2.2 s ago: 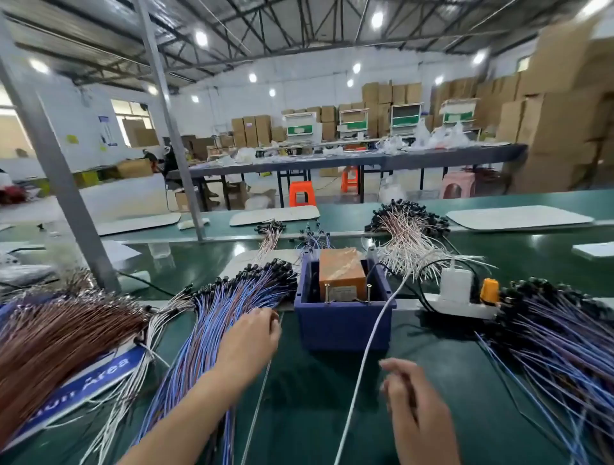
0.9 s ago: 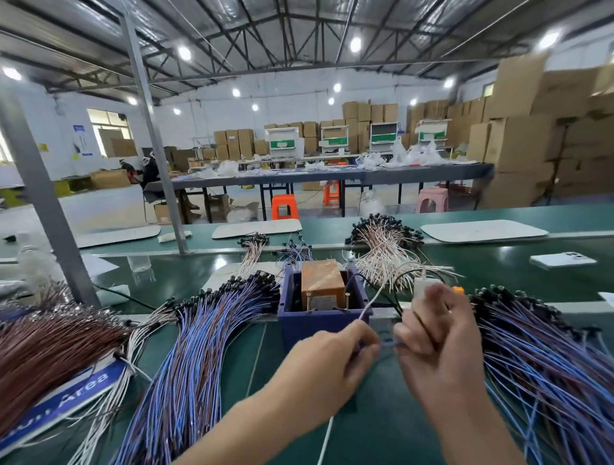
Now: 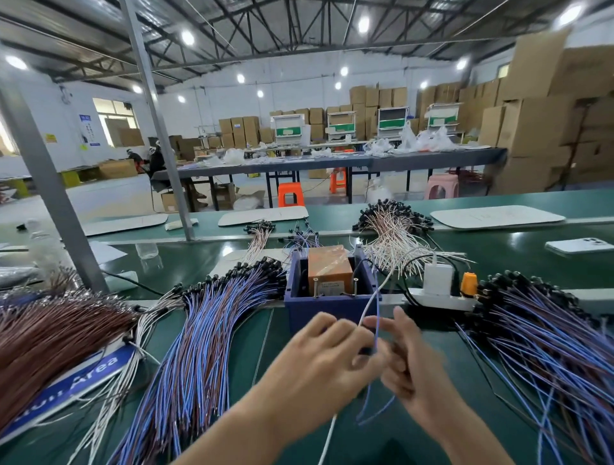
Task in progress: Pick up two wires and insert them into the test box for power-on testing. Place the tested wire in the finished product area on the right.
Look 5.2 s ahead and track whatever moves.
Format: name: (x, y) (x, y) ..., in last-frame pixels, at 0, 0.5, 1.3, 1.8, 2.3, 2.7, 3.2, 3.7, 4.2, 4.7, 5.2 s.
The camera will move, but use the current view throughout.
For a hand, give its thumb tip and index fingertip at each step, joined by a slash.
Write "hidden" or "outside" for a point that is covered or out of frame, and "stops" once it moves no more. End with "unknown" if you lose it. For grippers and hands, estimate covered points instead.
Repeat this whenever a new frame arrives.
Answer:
blue and brown wire pair with black indicator lamp: (363, 420) (365, 417) (348, 438) (340, 382) (339, 381) (340, 382) (340, 382) (342, 417) (339, 420) (353, 361) (451, 341)
left hand: (364, 350)/(378, 351) (350, 339)/(362, 324) (350, 334)/(352, 334) (295, 309)/(298, 298) (298, 310)/(301, 300) (300, 309)/(304, 299) (300, 308)/(304, 299) (313, 318)/(319, 321) (323, 325)/(343, 325) (236, 316)/(254, 315) (473, 259)/(492, 286)
right hand: (394, 309)/(360, 326) (373, 320)/(355, 334) (355, 336)/(345, 326) (373, 316)/(371, 294) (372, 307)/(368, 295) (369, 310)/(367, 298) (369, 312)/(369, 297) (352, 327)/(343, 312) (336, 340)/(322, 317) (472, 301)/(466, 292) (467, 142)/(438, 144)

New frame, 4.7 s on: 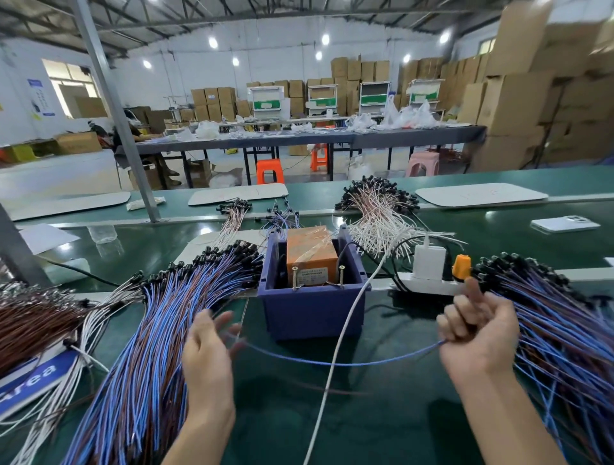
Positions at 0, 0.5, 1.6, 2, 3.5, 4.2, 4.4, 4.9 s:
blue and brown wire pair with black indicator lamp: (341, 364) (495, 375) (603, 382) hidden hidden hidden hidden hidden
blue and brown wire pair with black indicator lamp: hidden hidden hidden hidden (96, 375) (297, 363) (273, 417) (329, 365)
left hand: (200, 314)/(222, 311) (518, 250)/(560, 295) (522, 286)/(525, 293) (372, 332)/(383, 348) (91, 303)/(94, 313) (341, 314)/(338, 311) (378, 367)/(370, 375) (269, 350)/(273, 339)
right hand: (478, 291)/(470, 281) (532, 67)/(486, 70) (601, 332)/(597, 301) (399, 365)/(383, 348) (337, 349)/(320, 341) (436, 310)/(396, 304) (427, 311)/(413, 310) (397, 328)/(388, 311)

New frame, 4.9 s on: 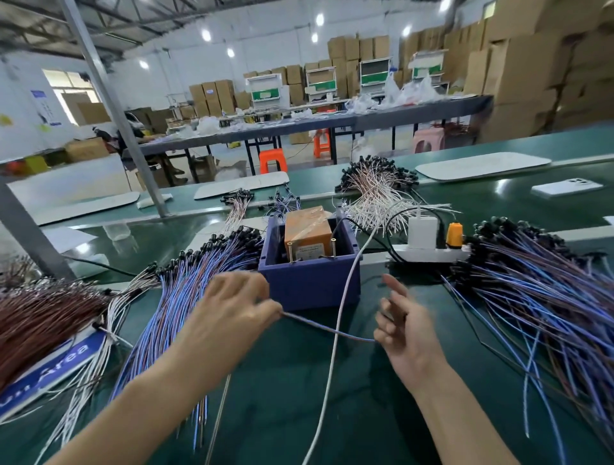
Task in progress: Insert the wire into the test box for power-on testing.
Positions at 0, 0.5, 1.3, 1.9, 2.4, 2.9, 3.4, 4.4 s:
blue and brown wire pair with black indicator lamp: (324, 328) (355, 383) (338, 400) (329, 384) (327, 382) (320, 369) stops
left hand: (268, 317)/(271, 307) (363, 324)/(377, 318) (349, 310)/(349, 296) (322, 287)/(328, 285) (294, 278)/(295, 282) (279, 278)/(282, 278) (282, 279)/(284, 277) (285, 280)/(287, 278)
right hand: (388, 293)/(379, 279) (375, 282)/(340, 295) (359, 271)/(339, 285) (324, 273)/(309, 274) (336, 266)/(321, 264) (345, 265)/(341, 251) (344, 264)/(339, 264) (341, 261)/(336, 259)

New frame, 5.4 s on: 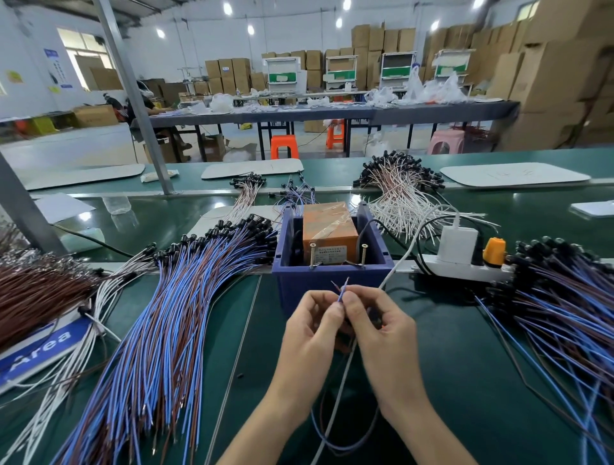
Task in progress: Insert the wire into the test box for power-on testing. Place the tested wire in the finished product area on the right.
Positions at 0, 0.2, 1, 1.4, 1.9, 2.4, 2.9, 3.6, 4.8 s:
blue and brown wire pair with black indicator lamp: (343, 449) (346, 451) (348, 351) (344, 363) (298, 376) (340, 318) (594, 302) hidden hidden
left hand: (339, 304)/(343, 307) (341, 304)/(351, 306) (223, 286)/(247, 285) (318, 297)/(321, 282) (382, 350)/(381, 343) (312, 176)/(314, 190) (492, 203)/(486, 234) (539, 295)/(551, 308) (166, 262)/(162, 265)
right hand: (347, 295)/(342, 292) (350, 293)/(340, 292) (475, 301)/(475, 294) (458, 288)/(457, 282) (453, 263)/(405, 250) (329, 281)/(299, 279) outside (606, 351)/(595, 327) (324, 328)/(305, 328)

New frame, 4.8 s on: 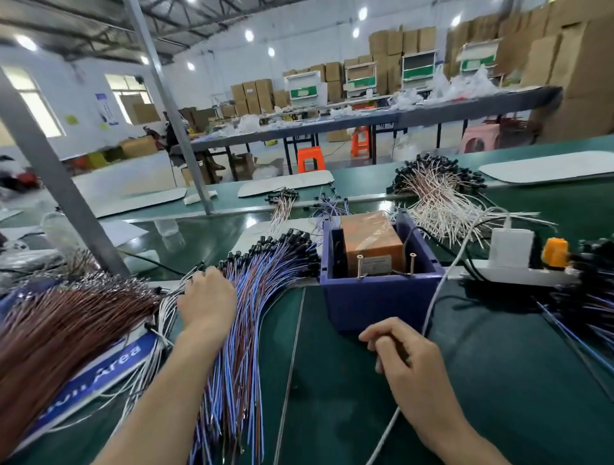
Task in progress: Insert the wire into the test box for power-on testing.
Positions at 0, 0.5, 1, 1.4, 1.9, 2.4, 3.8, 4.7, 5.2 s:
blue and brown wire pair with black indicator lamp: hidden (200, 322) (329, 375) (335, 391) (406, 315) (413, 405) (412, 370) (409, 378) (408, 382)
left hand: (219, 278)/(214, 281) (201, 276)/(205, 289) (428, 311)/(429, 305) (436, 365)/(429, 363) (320, 299)/(316, 286) (378, 319)/(388, 303) (316, 296)/(326, 299) (332, 300)/(339, 303) (335, 303)/(342, 305)
right hand: (377, 339)/(359, 339) (379, 339)/(361, 341) (481, 278)/(436, 272) (487, 276)/(511, 322) (541, 274)/(540, 307) (431, 290)/(404, 306) (479, 278)/(459, 278) (456, 288)/(450, 292) (436, 294)/(436, 296)

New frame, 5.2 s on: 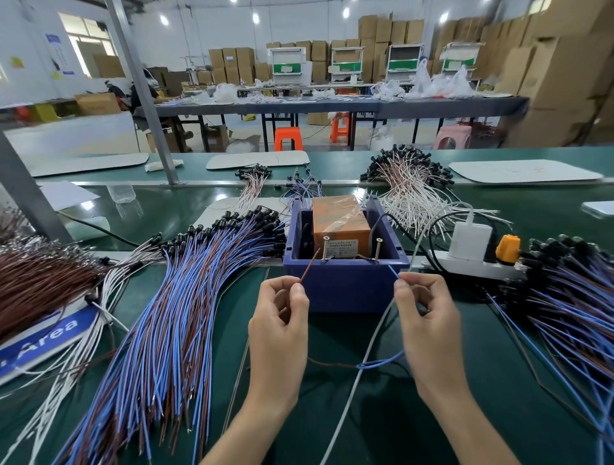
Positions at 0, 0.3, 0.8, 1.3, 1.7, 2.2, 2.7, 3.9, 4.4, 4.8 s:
blue and brown wire pair with black indicator lamp: (363, 365) (362, 366) (362, 364) (362, 365) (361, 366) (360, 366) (361, 370) (378, 346) (393, 388) outside
left hand: (297, 284)/(303, 286) (300, 284)/(307, 288) (301, 286)/(306, 289) (302, 286)/(309, 288) (303, 286)/(310, 288) (304, 286)/(309, 290) (316, 289)/(325, 296) (278, 282)/(294, 291) (291, 301)/(305, 302) (538, 226)/(536, 202)
right hand: (398, 281)/(398, 282) (397, 277)/(397, 276) (398, 273)/(397, 273) (394, 272)/(393, 273) (391, 273)/(391, 276) (390, 273)/(390, 276) (385, 278)/(383, 280) (513, 301)/(509, 311) (495, 352)/(504, 336) outside

